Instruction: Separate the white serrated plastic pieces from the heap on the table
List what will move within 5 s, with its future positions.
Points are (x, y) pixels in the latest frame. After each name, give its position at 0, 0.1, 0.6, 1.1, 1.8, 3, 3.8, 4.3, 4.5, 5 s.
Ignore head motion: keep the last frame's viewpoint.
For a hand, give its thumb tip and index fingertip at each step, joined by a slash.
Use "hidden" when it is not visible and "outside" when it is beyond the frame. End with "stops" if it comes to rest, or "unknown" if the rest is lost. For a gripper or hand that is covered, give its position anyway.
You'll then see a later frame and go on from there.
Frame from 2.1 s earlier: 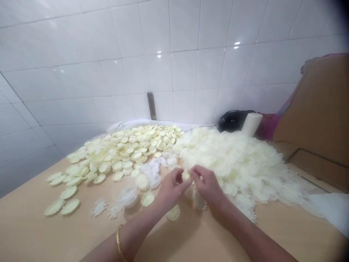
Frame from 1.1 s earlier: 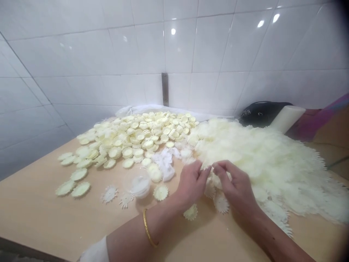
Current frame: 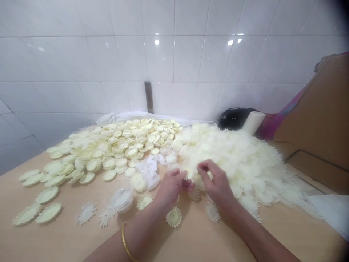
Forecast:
stack of cream serrated plastic pieces: (187, 177) (186, 176) (187, 175) (189, 176) (186, 177) (191, 180) (192, 183) (196, 183) (198, 184) (195, 180)
left hand: (190, 172)/(185, 176) (190, 174)/(185, 177) (194, 176)/(193, 179) (196, 173)/(196, 179) (193, 177)/(190, 180) (192, 172)/(189, 175) (195, 178)/(192, 182) (199, 177)/(192, 185) (200, 178)/(196, 184) (202, 179)/(197, 182)
right hand: (201, 168)/(200, 172) (198, 169)/(198, 171) (195, 172)/(196, 182) (206, 163)/(208, 174) (217, 158)/(217, 152) (196, 172)/(195, 176) (196, 172)/(196, 182) (203, 166)/(209, 179) (205, 164)/(213, 179) (208, 161)/(213, 176)

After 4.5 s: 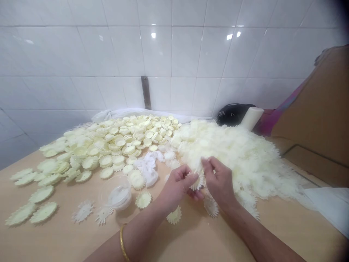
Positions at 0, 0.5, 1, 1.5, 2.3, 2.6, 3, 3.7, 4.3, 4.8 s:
stack of cream serrated plastic pieces: (196, 180) (193, 176) (196, 181) (184, 175) (190, 177) (185, 175) (185, 173) (189, 184) hidden hidden
stack of cream serrated plastic pieces: (174, 215) (174, 215) (174, 215) (174, 215) (174, 215) (174, 215) (174, 215) (188, 212) (197, 210) (183, 179)
left hand: (199, 174)/(194, 180) (200, 175)/(195, 178) (202, 183)/(198, 188) (192, 174)/(187, 185) (192, 175)/(196, 181) (192, 177)/(190, 184) (190, 175)/(187, 181) (194, 191)/(193, 202) (201, 213)/(199, 227) (189, 177)/(185, 185)
right hand: (204, 160)/(211, 175) (206, 157)/(211, 172) (229, 148)/(225, 155) (208, 161)/(203, 160) (195, 168)/(192, 175) (190, 176)/(194, 169) (186, 183)/(190, 172) (202, 167)/(200, 176) (216, 155)/(213, 153) (214, 157)/(211, 157)

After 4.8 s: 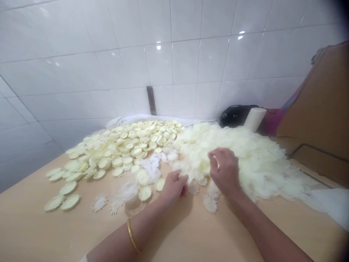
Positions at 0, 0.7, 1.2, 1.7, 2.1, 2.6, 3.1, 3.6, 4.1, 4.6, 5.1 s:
stack of cream serrated plastic pieces: (183, 177) (185, 172) (186, 171) (189, 171) (191, 171) (190, 174) (188, 174) (187, 172) (188, 176) (184, 180) (192, 178)
left hand: (188, 175)/(185, 182) (186, 161)/(188, 172) (188, 164)/(189, 173) (192, 171)/(190, 181) (197, 172)/(192, 183) (196, 178)/(196, 190) (196, 175)/(191, 188) (194, 171)/(192, 178) (194, 173)/(193, 180) (193, 170)/(192, 179) (194, 175)/(190, 173)
right hand: (211, 156)/(209, 157) (189, 171)/(191, 172) (193, 166)/(193, 173) (201, 159)/(206, 169) (205, 157)/(209, 169) (218, 150)/(221, 162) (205, 160)/(206, 166) (201, 164)/(205, 169) (204, 162)/(206, 164) (188, 180)/(194, 179) (195, 171)/(198, 176)

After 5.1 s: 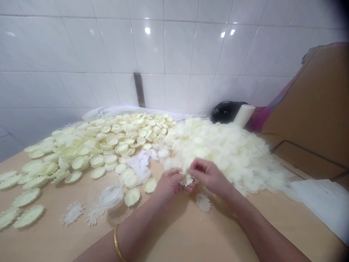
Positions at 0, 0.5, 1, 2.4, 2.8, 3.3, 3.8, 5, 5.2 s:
stack of cream serrated plastic pieces: (187, 179) (185, 175) (188, 173) (178, 176) (184, 174) (182, 173) (187, 173) (179, 177) (181, 176)
left hand: (189, 174)/(184, 173) (192, 177)/(189, 181) (195, 174)/(192, 179) (186, 168)/(182, 179) (184, 170)/(186, 175) (190, 174)/(185, 181) (190, 173)/(189, 183) (190, 175)/(181, 185) (191, 177)/(179, 187)
right hand: (189, 171)/(193, 175) (190, 169)/(196, 177) (200, 158)/(203, 169) (182, 177)/(184, 179) (192, 169)/(192, 176) (186, 173)/(188, 176) (205, 156)/(206, 167) (187, 175)/(189, 179) (187, 174)/(189, 181)

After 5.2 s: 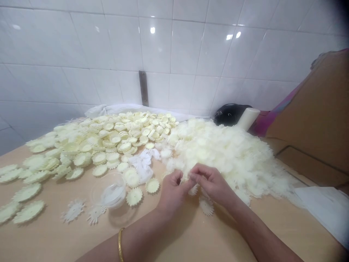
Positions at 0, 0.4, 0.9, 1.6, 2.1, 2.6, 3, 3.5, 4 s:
left hand: (195, 179)/(182, 188) (190, 173)/(187, 183) (190, 174)/(183, 186) (193, 173)/(190, 181) (189, 174)/(184, 182) (194, 179)/(185, 188) (190, 174)/(186, 179) (188, 173)/(186, 181) (189, 172)/(193, 178)
right hand: (192, 175)/(193, 183) (223, 152)/(221, 158) (198, 169)/(197, 172) (197, 172)/(195, 181) (204, 162)/(204, 167) (215, 155)/(218, 168) (203, 162)/(208, 173) (200, 166)/(205, 171) (195, 172)/(190, 179)

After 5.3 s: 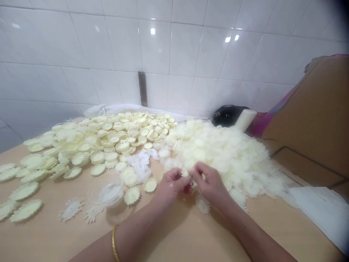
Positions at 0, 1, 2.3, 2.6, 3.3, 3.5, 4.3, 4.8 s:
stack of cream serrated plastic pieces: (187, 175) (182, 178) (183, 176) (187, 175) (181, 173) (180, 173) (185, 175) (184, 175)
left hand: (191, 176)/(187, 180) (184, 170)/(176, 181) (191, 178)/(180, 185) (188, 171)/(184, 179) (188, 175)/(180, 180) (188, 174)/(182, 175) (187, 174)/(183, 177) (186, 170)/(181, 180)
right hand: (191, 170)/(198, 180) (188, 175)/(187, 179) (190, 175)/(188, 180) (199, 165)/(200, 173) (185, 176)/(192, 179) (191, 169)/(196, 178) (208, 161)/(204, 154) (189, 178)/(188, 182)

